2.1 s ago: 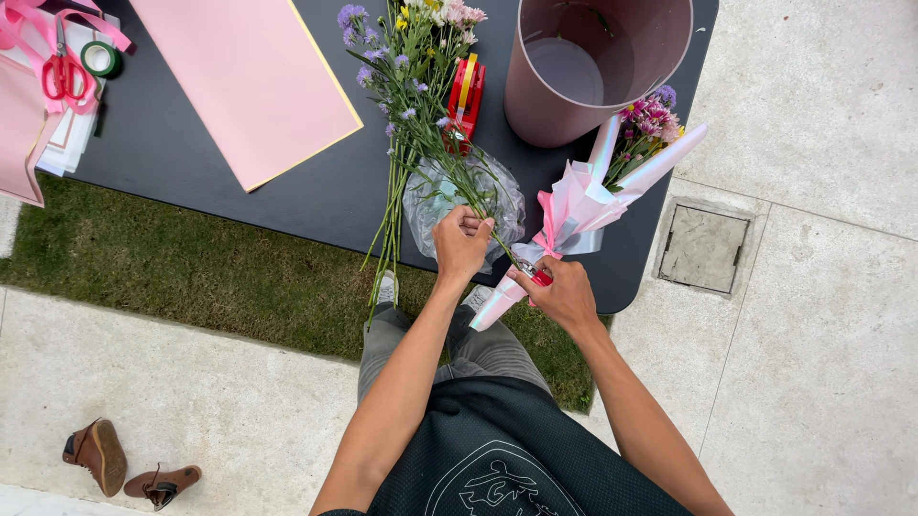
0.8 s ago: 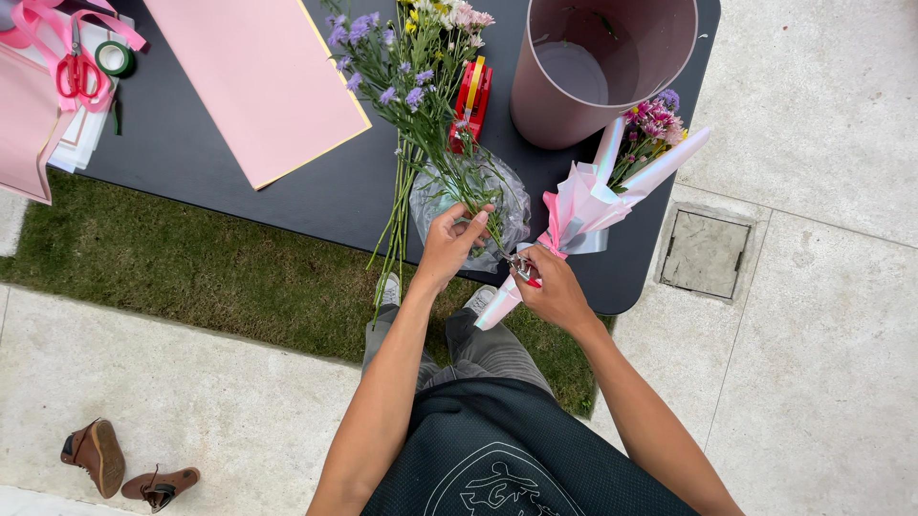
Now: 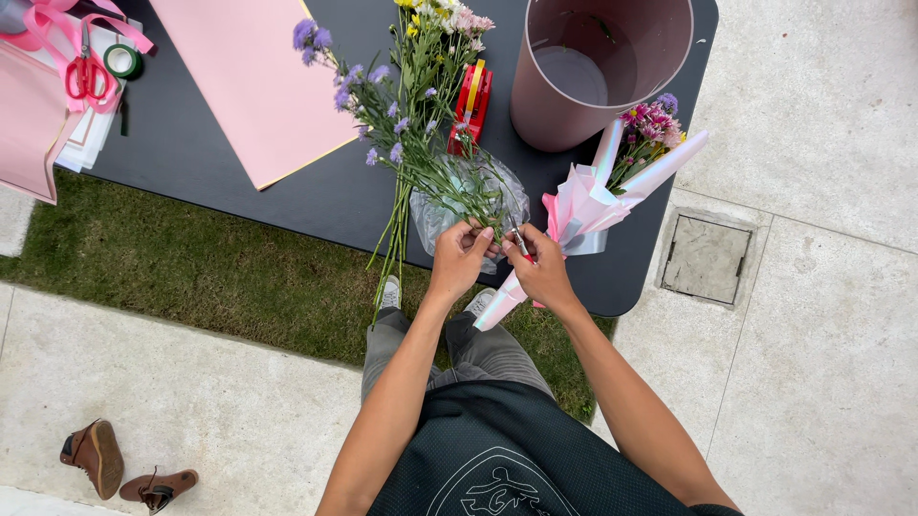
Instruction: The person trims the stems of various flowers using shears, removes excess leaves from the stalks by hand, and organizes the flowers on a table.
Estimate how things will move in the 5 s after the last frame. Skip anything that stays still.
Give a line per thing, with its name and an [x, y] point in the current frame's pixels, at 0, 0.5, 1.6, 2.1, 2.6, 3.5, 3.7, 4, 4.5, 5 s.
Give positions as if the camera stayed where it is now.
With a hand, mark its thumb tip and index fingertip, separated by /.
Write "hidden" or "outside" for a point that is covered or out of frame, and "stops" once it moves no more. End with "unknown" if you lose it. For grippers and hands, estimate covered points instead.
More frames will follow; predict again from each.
red-handled shears: [522, 245] [533, 242] [539, 267] [539, 268] [551, 250] [525, 233] [530, 223] [532, 188] [527, 188] [542, 179]
branching purple flower stalk: [409, 151] [410, 153] [417, 136] [419, 135] [424, 136] [402, 114] [409, 110] [416, 117] [377, 123] [377, 123]
gold-edged pink wrapping sheet: [258, 79] [258, 79] [258, 79] [258, 79] [258, 79] [258, 79] [258, 79] [258, 79] outside outside
left hand: [489, 230]/[495, 229] [484, 236]/[492, 234] [490, 222]/[492, 225] [490, 222]/[496, 220] [451, 221]/[460, 217] [385, 207]/[388, 206] [390, 206]/[392, 208] [393, 206]/[394, 207] [356, 108]/[350, 63] [338, 128]/[333, 81]
right hand: [507, 245]/[506, 242] [514, 242]/[516, 237] [518, 270]/[534, 270] [517, 271]/[534, 275] [538, 256]/[547, 260] [506, 227]/[522, 231] [511, 216]/[531, 219] [514, 186]/[537, 193] [516, 185]/[545, 190] [528, 175]/[551, 181]

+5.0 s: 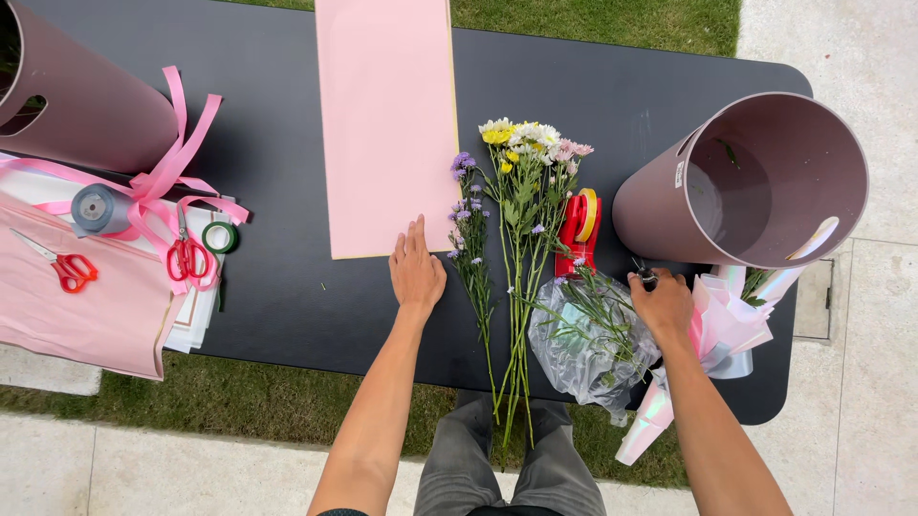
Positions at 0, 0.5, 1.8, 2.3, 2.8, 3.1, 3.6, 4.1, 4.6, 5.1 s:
red-handled shears: [644, 275] [476, 295] [399, 302] stops
gold-edged pink wrapping sheet: [387, 115] [312, 207] stops
thin sprig with small pale bud: hidden hidden hidden hidden hidden hidden hidden [606, 324] [613, 323] [623, 342]
left hand: [429, 259]/[421, 216] [394, 322]/[380, 287] [446, 462]/[431, 482] [466, 452]/[466, 443] [442, 459]/[441, 448] [425, 457]/[433, 455] [369, 408]/[375, 406] [482, 410]/[491, 403] [620, 381]/[618, 365] [630, 359]/[621, 352]
right hand: [632, 276]/[653, 275] [464, 305]/[475, 281] [569, 475]/[581, 472] [569, 466]/[563, 471] [578, 461]/[580, 465] [573, 437]/[565, 443] [611, 354]/[612, 338] [622, 383]/[623, 374] [614, 399]/[624, 385] [648, 399]/[660, 383]

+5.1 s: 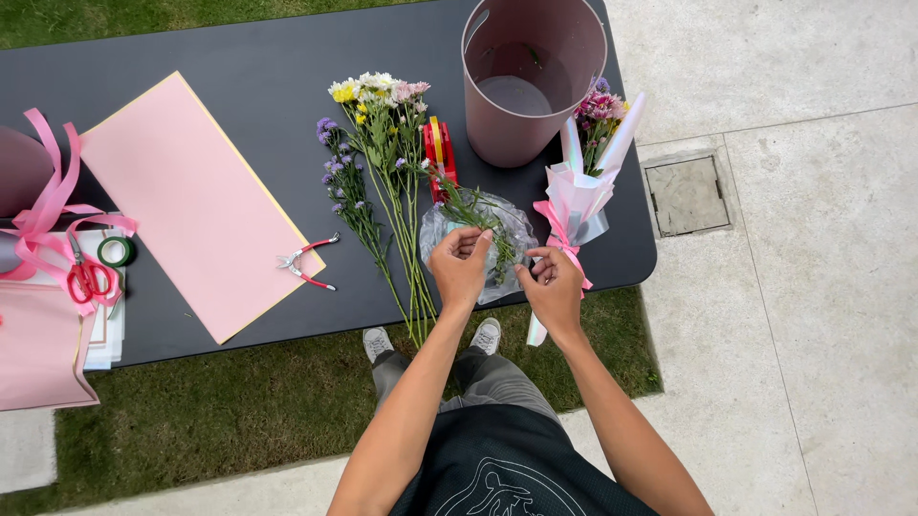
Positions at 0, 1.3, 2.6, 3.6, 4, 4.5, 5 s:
thin sprig with small pale bud: [480, 222] [468, 230] [478, 229] [454, 229] [473, 234] [499, 240] [466, 253]
left hand: [489, 234]/[483, 232] [482, 252]/[482, 248] [495, 257]/[494, 253] [478, 255]/[478, 256] [486, 265]/[485, 263] [506, 273]/[502, 269] [472, 269]/[469, 265]
right hand: [520, 268]/[527, 252] [494, 262]/[495, 247] [504, 260]/[504, 260] [513, 270]/[514, 266] [504, 268]/[500, 257] [507, 266]/[506, 266] [508, 278]/[511, 275]

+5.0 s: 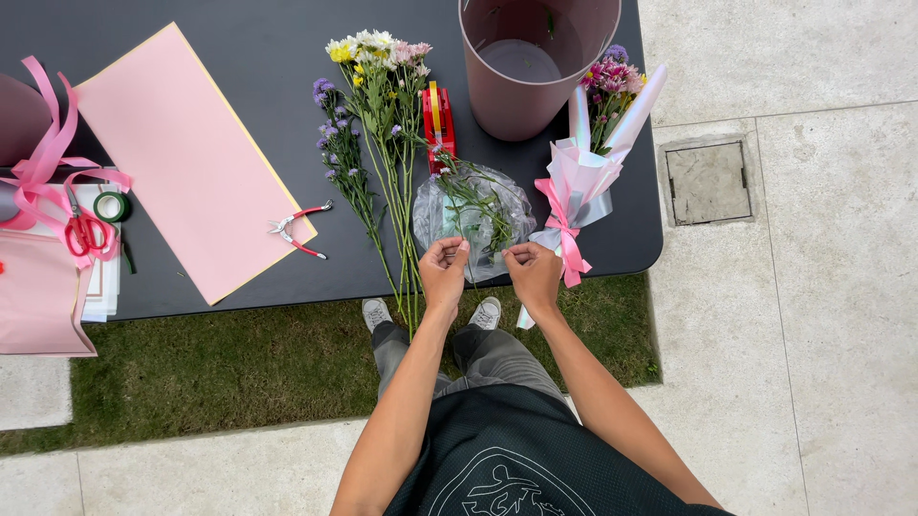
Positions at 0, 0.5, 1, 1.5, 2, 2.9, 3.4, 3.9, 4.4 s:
thin sprig with small pale bud: [460, 226] [400, 191] hidden hidden hidden hidden hidden hidden hidden
short purple flower sprig: hidden hidden [487, 200] [487, 187] [503, 176] [473, 182] [430, 186] [477, 198] [501, 200]
left hand: [466, 244]/[463, 240] [407, 234]/[405, 230] [431, 241]/[427, 234] [502, 208]/[501, 204] [516, 210]/[517, 209] [495, 209]/[503, 213] [449, 222]/[457, 221] [480, 237]/[486, 239] [492, 235]/[494, 232]
right hand: [504, 255]/[507, 252] [517, 256]/[517, 247] [514, 225]/[516, 225] [537, 251]/[539, 247] [527, 223]/[532, 216] [519, 233]/[520, 235] [493, 249]/[495, 246] [478, 229]/[485, 222] [501, 238]/[502, 234]

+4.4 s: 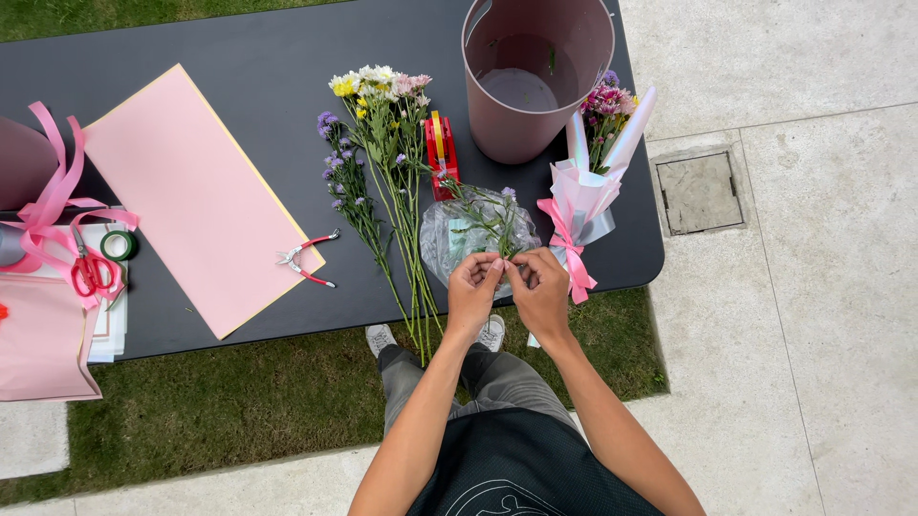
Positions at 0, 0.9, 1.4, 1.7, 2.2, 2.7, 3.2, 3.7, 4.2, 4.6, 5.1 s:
short purple flower sprig: [506, 226] [532, 229] [488, 235] [456, 235] [470, 254] [441, 248] [405, 236] [394, 240] [379, 256] [383, 260] [365, 269]
long leafy purple flower sprig: hidden hidden hidden hidden hidden hidden hidden hidden hidden [482, 207] [485, 172]
left hand: [499, 260]/[501, 257] [518, 268]/[513, 262] [495, 266]/[496, 263] [469, 269]/[470, 265] [493, 281]/[489, 277] [467, 265]/[470, 266] [418, 261]/[416, 260] [407, 265]/[407, 264] [397, 283]/[396, 278] [407, 288]/[407, 283] [377, 298]/[374, 294]
right hand: [509, 263]/[510, 259] [512, 265]/[521, 257] [511, 278]/[514, 282] [508, 276]/[513, 269] [495, 280]/[491, 269] [510, 270]/[507, 269] [508, 276]/[505, 271] [512, 266]/[517, 256] [523, 255]/[520, 245] [516, 221]/[515, 215] [536, 233]/[534, 227]

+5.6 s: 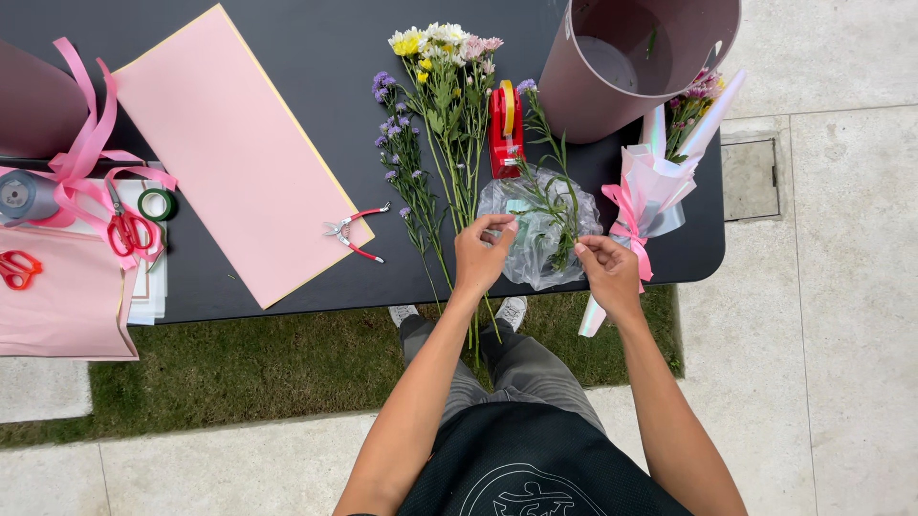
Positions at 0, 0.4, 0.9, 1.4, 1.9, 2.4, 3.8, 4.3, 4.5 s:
long leafy purple flower sprig: [556, 158] [573, 153] [633, 168] [549, 193] [579, 174] [579, 178] [514, 197] [494, 219] [490, 217]
left hand: [514, 227]/[513, 220] [596, 216]/[603, 214] [599, 238]/[602, 232] [576, 228]/[573, 227] [594, 239]/[592, 239] [592, 242]/[586, 232] [512, 249]/[514, 243] [499, 259]/[504, 249] [499, 258]/[504, 250]
right hand: [578, 248]/[578, 239] [589, 256]/[587, 250] [596, 249]/[604, 234] [606, 246]/[604, 241] [604, 236]/[605, 228] [596, 238]/[598, 234] [577, 221]/[571, 215] [567, 228]/[567, 224] [564, 234]/[568, 231]

